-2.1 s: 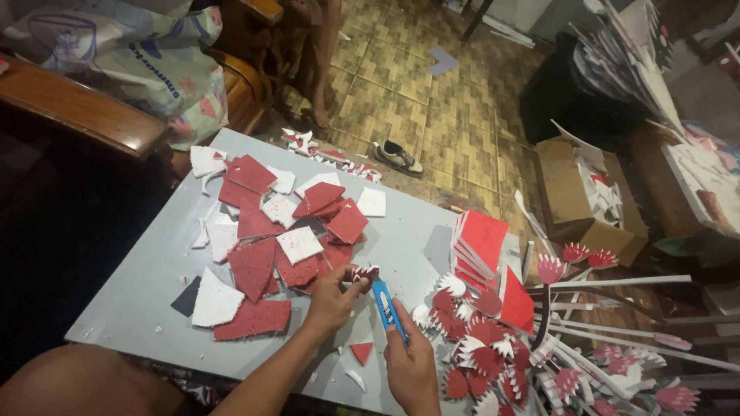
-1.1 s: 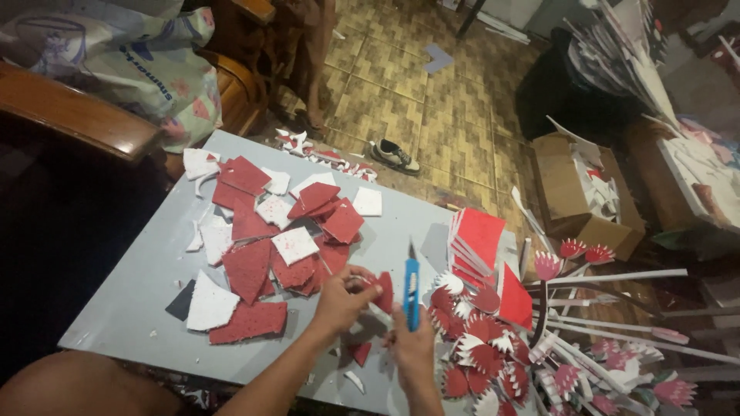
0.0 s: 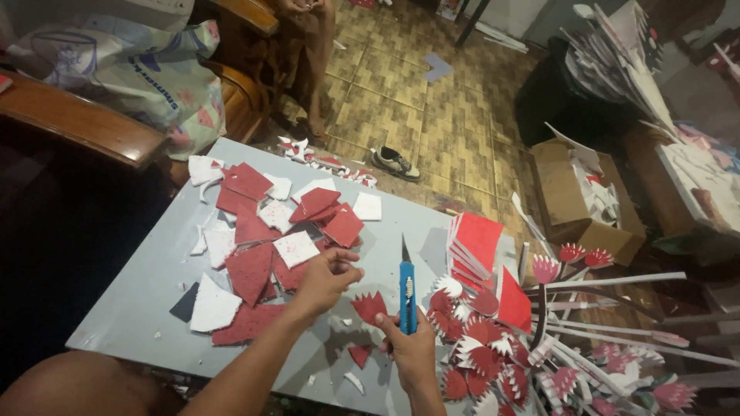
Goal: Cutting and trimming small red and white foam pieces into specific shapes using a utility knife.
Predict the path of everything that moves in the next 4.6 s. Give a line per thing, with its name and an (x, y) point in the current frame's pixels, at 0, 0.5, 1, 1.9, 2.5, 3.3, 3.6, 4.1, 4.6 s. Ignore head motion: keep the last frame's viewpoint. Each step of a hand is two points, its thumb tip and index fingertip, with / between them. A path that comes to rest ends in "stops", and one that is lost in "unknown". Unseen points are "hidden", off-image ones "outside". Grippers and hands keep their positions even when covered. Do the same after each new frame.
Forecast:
blue utility knife: (407, 291) (412, 293) (418, 288) (414, 286) (390, 308) (383, 310) stops
red serrated foam flower piece: (369, 306) (374, 307) (381, 300) (364, 272) (364, 275) stops
right hand: (378, 312)/(396, 321) (382, 312)/(397, 321) (390, 306)/(404, 317) (414, 310)/(403, 330) (387, 337)/(398, 309) (381, 339)/(392, 310) (383, 340)/(393, 311) (383, 341)/(394, 310) (381, 332)/(391, 303)

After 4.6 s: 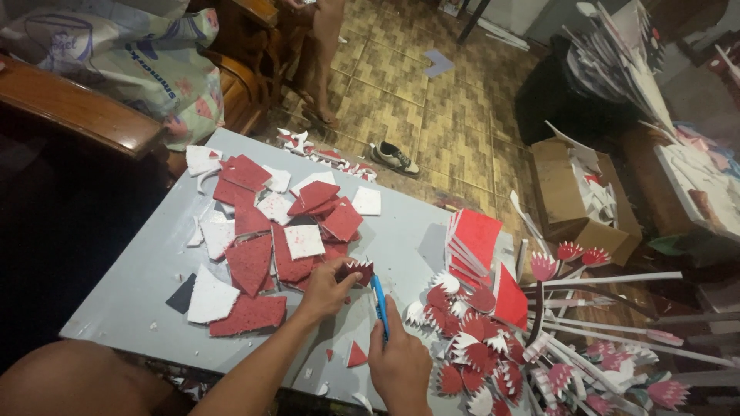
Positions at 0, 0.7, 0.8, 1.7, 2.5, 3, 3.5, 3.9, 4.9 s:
blue utility knife: (380, 302) (379, 302) (379, 302) (401, 299) (380, 306) (383, 307) (381, 302) (382, 304) (420, 286)
red serrated foam flower piece: (358, 272) (358, 272) (358, 272) (357, 269) (357, 266) (355, 268) (358, 271) (358, 272) (364, 290)
left hand: (360, 272)/(361, 264) (360, 274)/(360, 267) (360, 273)/(360, 267) (357, 270)/(354, 262) (356, 269)/(352, 263) (356, 270)/(356, 264) (358, 273)/(359, 265) (358, 273)/(357, 268) (365, 289)/(364, 284)
right hand: (377, 325)/(388, 296) (377, 323)/(385, 294) (376, 323)/(384, 293) (406, 323)/(415, 296) (384, 326)/(390, 298) (386, 326)/(391, 300) (385, 320)/(389, 293) (388, 320)/(390, 293) (411, 307)/(408, 305)

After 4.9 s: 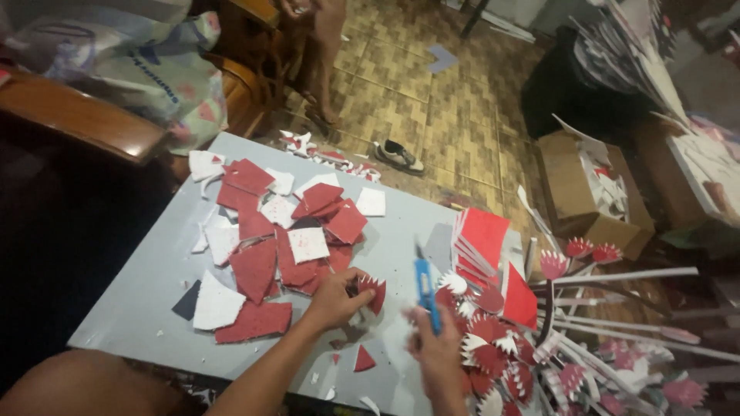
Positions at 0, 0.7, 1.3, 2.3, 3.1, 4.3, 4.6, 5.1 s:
blue utility knife: (427, 288) (406, 311) (379, 307) (380, 308) (385, 312) stops
red serrated foam flower piece: (370, 292) (366, 278) (362, 268) stops
left hand: (371, 292)/(370, 287) (367, 278)/(366, 270) (362, 271)/(362, 264) (364, 272)/(361, 261) (365, 273)/(364, 266) stops
right hand: (418, 310)/(416, 307) (416, 322)/(409, 317) (375, 335)/(389, 304) (376, 334)/(388, 304) (382, 338)/(391, 307) stops

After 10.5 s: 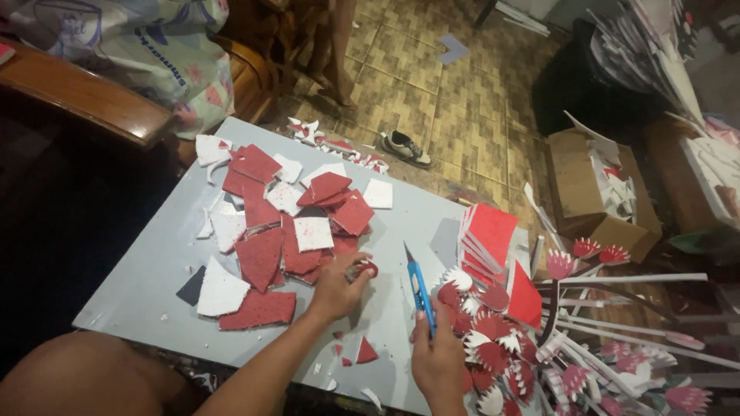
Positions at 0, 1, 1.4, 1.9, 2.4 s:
blue utility knife: (420, 291) (441, 289) (400, 298) (393, 305) (390, 309)
red serrated foam flower piece: (365, 268) (360, 338) (366, 272) stops
left hand: (371, 271)/(370, 258) (372, 342)/(370, 338) (369, 272)/(366, 261) stops
right hand: (423, 314)/(427, 301) (442, 313)/(444, 292) (405, 327)/(411, 300) (395, 336)/(403, 306) (392, 339)/(399, 307)

